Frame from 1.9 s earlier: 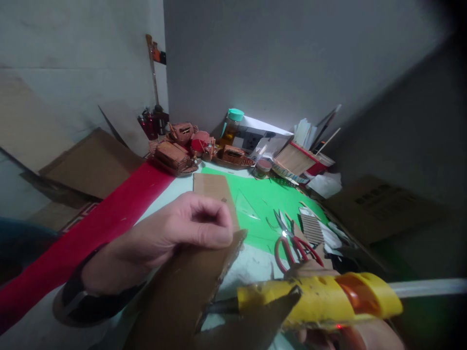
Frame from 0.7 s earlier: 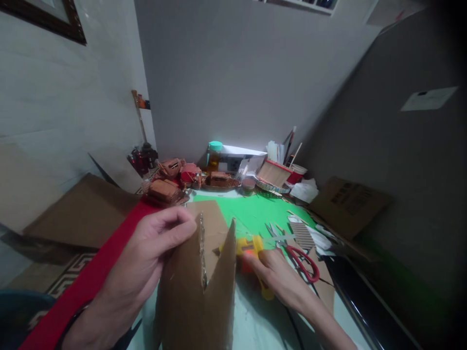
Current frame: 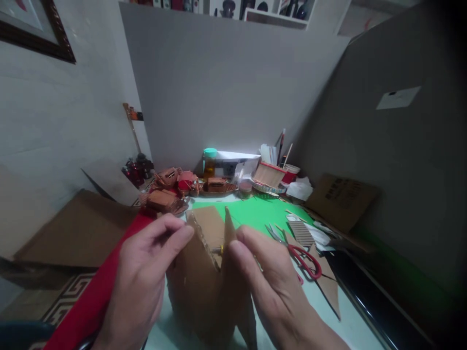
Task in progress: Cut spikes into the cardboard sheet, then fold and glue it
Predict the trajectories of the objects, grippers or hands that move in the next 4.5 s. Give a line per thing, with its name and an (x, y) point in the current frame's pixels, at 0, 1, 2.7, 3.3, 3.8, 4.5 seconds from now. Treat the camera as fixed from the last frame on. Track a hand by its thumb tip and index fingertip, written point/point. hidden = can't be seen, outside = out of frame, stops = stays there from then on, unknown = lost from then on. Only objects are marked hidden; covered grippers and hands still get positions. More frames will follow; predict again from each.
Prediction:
spiked brown cardboard piece: (208, 292) (226, 291) (231, 295) (230, 291) (232, 294) (234, 296)
left hand: (192, 225)/(189, 227) (220, 246)/(210, 264) (230, 255)/(222, 280) (235, 257)/(226, 280) (234, 261)/(222, 285) (233, 254)/(220, 247)
right hand: (232, 240)/(251, 273) (246, 233)/(267, 269) (235, 246)/(260, 283) (239, 251)/(267, 286) (240, 259)/(271, 291) (242, 252)/(269, 287)

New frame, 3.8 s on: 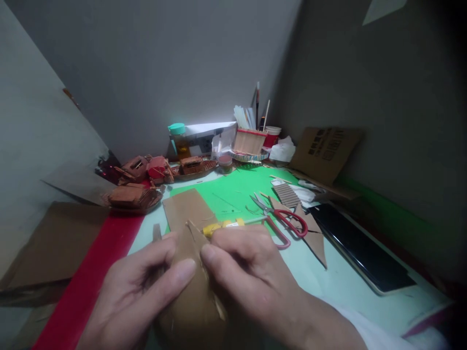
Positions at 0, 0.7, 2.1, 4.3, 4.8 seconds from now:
spiked brown cardboard piece: (196, 299) (201, 298) (202, 303) (201, 317) (204, 312)
left hand: (197, 256)/(189, 286) (198, 246)/(187, 239) (198, 248)/(186, 231) unknown
right hand: (205, 251)/(244, 282) (209, 242)/(243, 276) (205, 246)/(239, 286) (210, 300)/(231, 290) (214, 297)/(234, 283)

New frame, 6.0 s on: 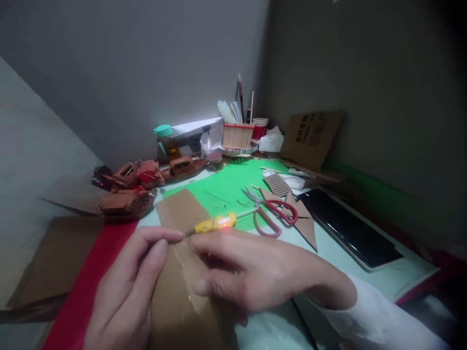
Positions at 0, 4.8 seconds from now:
spiked brown cardboard piece: (184, 301) (208, 204)
left hand: (168, 237)/(173, 240) (188, 132)/(203, 157)
right hand: (194, 291)/(202, 280) (218, 207)/(213, 193)

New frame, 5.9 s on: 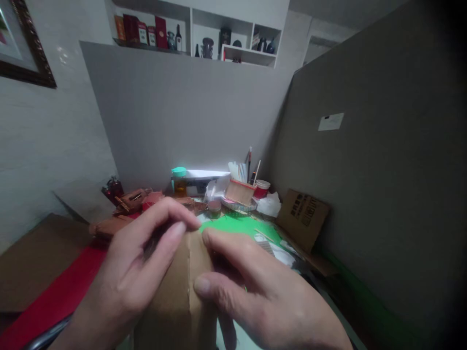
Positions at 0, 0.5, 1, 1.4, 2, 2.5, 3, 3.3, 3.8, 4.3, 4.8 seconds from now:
spiked brown cardboard piece: (180, 297) (175, 301) (167, 310) (168, 311) (171, 306) (168, 294) stops
left hand: (185, 224)/(195, 230) (184, 222)/(193, 230) (180, 228)/(186, 237) (179, 228)/(189, 236) (180, 228)/(194, 220) (182, 214)/(181, 226) (178, 226)/(178, 238) (183, 221)/(183, 237) (182, 217)/(183, 236) (186, 209)/(185, 225) (186, 214)/(182, 237)
right hand: (189, 280)/(195, 276) (177, 293)/(196, 285) (160, 322)/(180, 291) (163, 314)/(182, 282) (165, 312)/(177, 274) (159, 308)/(180, 276) (159, 313)/(175, 278) (159, 325)/(173, 284) (142, 297)/(153, 260) (173, 310)/(176, 278) (177, 308)/(187, 288)

